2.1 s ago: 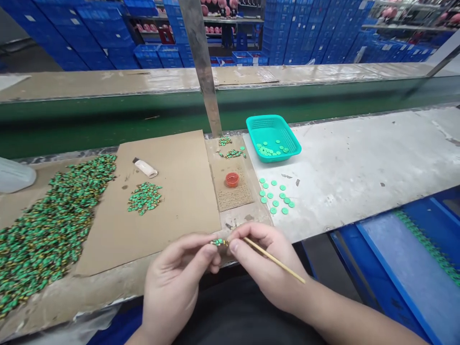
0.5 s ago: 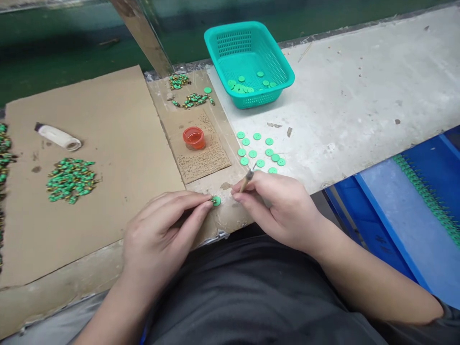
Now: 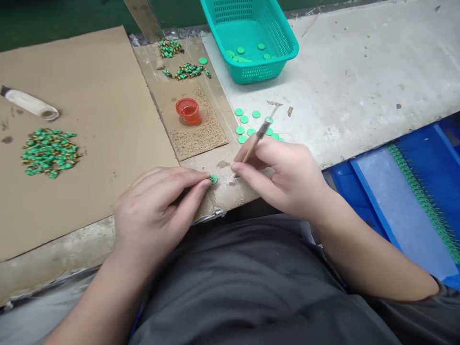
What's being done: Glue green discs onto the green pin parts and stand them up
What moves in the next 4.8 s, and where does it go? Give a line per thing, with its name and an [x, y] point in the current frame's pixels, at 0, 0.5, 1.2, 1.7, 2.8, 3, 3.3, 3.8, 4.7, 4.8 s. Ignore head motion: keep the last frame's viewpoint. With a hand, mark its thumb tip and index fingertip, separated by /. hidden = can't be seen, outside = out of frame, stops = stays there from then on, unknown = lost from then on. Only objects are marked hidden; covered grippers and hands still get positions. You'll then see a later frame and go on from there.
wooden stick with needle tip: [257, 140] [260, 149] [262, 147] [238, 159] [249, 133] [244, 129] [230, 134] [202, 125] [245, 149] [245, 151]
right hand: [236, 167]/[239, 174] [226, 169]/[243, 176] [219, 170]/[238, 174] [189, 178]/[221, 185] [222, 166]/[231, 173] [217, 167]/[225, 176] [204, 171]/[216, 183] [196, 167]/[205, 178] [212, 177]/[210, 184] [210, 177]/[209, 183]

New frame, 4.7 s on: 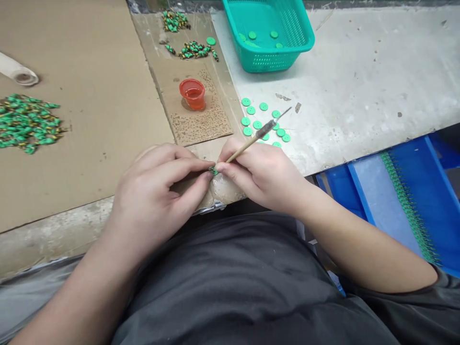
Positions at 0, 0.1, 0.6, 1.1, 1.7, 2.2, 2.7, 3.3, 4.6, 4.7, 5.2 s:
wooden stick with needle tip: [252, 140] [252, 142] [246, 149] [251, 138] [292, 168] [283, 171] [297, 174] [366, 141] [278, 34] [261, 11] outside
green and gold pin part: [213, 170] [212, 171] [211, 170] [209, 169] [204, 170] [202, 172] [308, 90] [309, 100] stops
small green disc: [216, 172] [214, 173] [214, 172] [214, 171] [212, 179] [212, 184] [304, 101] stops
left hand: [207, 171]/[214, 170] [206, 170]/[214, 170] [206, 170]/[212, 173] [204, 169]/[209, 169] [199, 159]/[200, 169] [202, 157]/[198, 173] [306, 84]/[300, 96] [271, 104]/[268, 111] [192, 187]/[207, 169] [190, 188]/[205, 170] [196, 188]/[203, 168]
right hand: [215, 165]/[212, 174] [214, 166]/[210, 173] [207, 168]/[204, 175] [212, 162]/[218, 175] [248, 178]/[249, 186] [247, 177]/[242, 186] [268, 180]/[260, 187] [350, 149]/[326, 151] [243, 33]/[243, 71] [211, 37]/[229, 51] [157, 19]/[179, 56]

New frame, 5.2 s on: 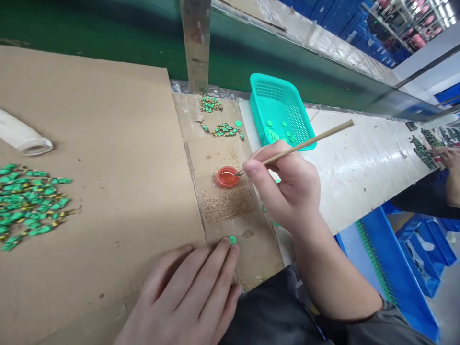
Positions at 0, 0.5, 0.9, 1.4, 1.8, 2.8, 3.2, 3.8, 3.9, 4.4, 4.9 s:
wooden stick with needle tip: [293, 149] [272, 151] [272, 149] [316, 240] [301, 259] [295, 252] [312, 178] [266, 145] [266, 145] [317, 183] [300, 251]
left hand: [231, 280]/[235, 251] [230, 282]/[234, 255] [236, 285]/[235, 254] [234, 287]/[237, 261] [236, 287]/[236, 264] [234, 289]/[238, 261] [234, 282]/[237, 250] [232, 285]/[237, 255] [232, 284]/[236, 255] [236, 282]/[237, 252] [232, 282]/[238, 256]
right hand: [244, 159]/[251, 178] [230, 166]/[236, 184] [229, 166]/[240, 185] [259, 225]/[257, 243] [248, 247]/[249, 260] [244, 244]/[246, 260] [260, 187]/[261, 205] [229, 163]/[238, 177] [230, 164]/[238, 177] [256, 195]/[256, 206] [249, 250]/[254, 265]

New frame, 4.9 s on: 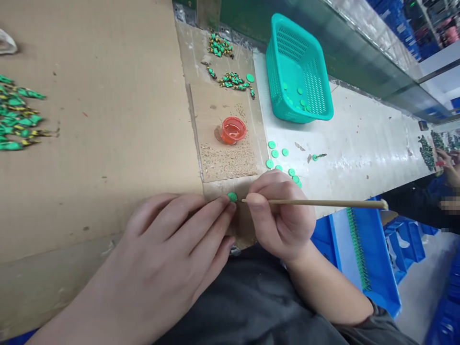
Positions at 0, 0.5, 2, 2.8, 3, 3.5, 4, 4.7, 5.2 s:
wooden stick with needle tip: [308, 202] [300, 200] [302, 87] [307, 92] [344, 124] [295, 172] [304, 182] [307, 179] [296, 187]
right hand: [250, 198]/[253, 216] [245, 197]/[249, 214] [251, 100]/[257, 132] [255, 98]/[257, 125] [275, 132]/[269, 152] [251, 170]/[252, 184] [257, 178]/[256, 192] [262, 175]/[259, 188] [251, 187]/[254, 204]

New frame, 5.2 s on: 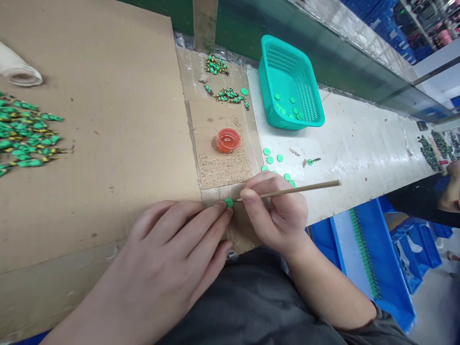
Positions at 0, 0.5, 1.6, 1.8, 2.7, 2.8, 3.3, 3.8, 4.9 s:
wooden stick with needle tip: [286, 192] [284, 196] [244, 230] [255, 238] [277, 250] [280, 269] [292, 261] [295, 200] [294, 188]
small green disc: [229, 202] [229, 203] [226, 216] [226, 216] [226, 216] [226, 216] [226, 216] [226, 216] [234, 213]
green and gold pin part: hidden hidden hidden hidden hidden hidden [230, 258] [231, 213] [236, 210]
left hand: [224, 240]/[230, 216] [223, 238]/[231, 216] [136, 296]/[163, 314] unknown
right hand: [244, 193]/[247, 209] [241, 195]/[246, 209] [232, 221]/[225, 228] [230, 227]/[229, 229] [248, 230]/[243, 238] [244, 244]/[233, 258] [236, 274]/[239, 283] [291, 206]/[282, 201] [287, 202]/[278, 208]

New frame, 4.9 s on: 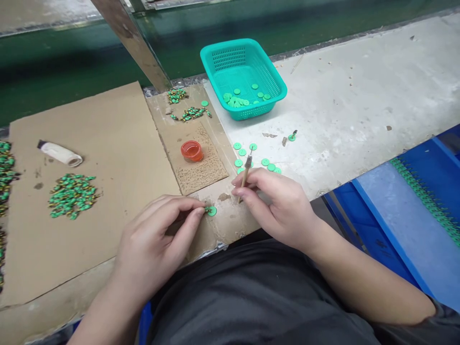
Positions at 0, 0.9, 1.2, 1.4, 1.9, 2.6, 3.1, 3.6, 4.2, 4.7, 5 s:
wooden stick with needle tip: [246, 174] [264, 174] [243, 193] [241, 195] [237, 192] [244, 174] [242, 173] [231, 175] [267, 164] [277, 197] [276, 218]
small green disc: [212, 211] [215, 211] [216, 213] [216, 212] [216, 215] [214, 216] [218, 213] [218, 215] [218, 214] [214, 228] [202, 246]
green and gold pin part: [207, 208] [213, 212] [214, 214] [214, 214] [212, 215] [211, 215] [214, 213] [215, 215] [214, 212] [209, 220] [196, 235]
left hand: [202, 211]/[204, 214] [209, 214]/[211, 214] [210, 213]/[211, 210] [207, 212]/[210, 209] [208, 214]/[213, 212] [205, 216]/[207, 206] [212, 215]/[212, 212] [212, 215]/[211, 217] [207, 217]/[212, 215] [201, 213]/[206, 220] [195, 217]/[200, 232]
right hand: [237, 190]/[236, 197] [236, 201]/[233, 209] [214, 213]/[216, 226] [210, 213]/[217, 224] [208, 216]/[202, 214] [219, 205]/[232, 211] [210, 210]/[219, 217] [205, 213]/[215, 218] [223, 197]/[232, 206] [237, 215]/[240, 227] [242, 228]/[242, 238]

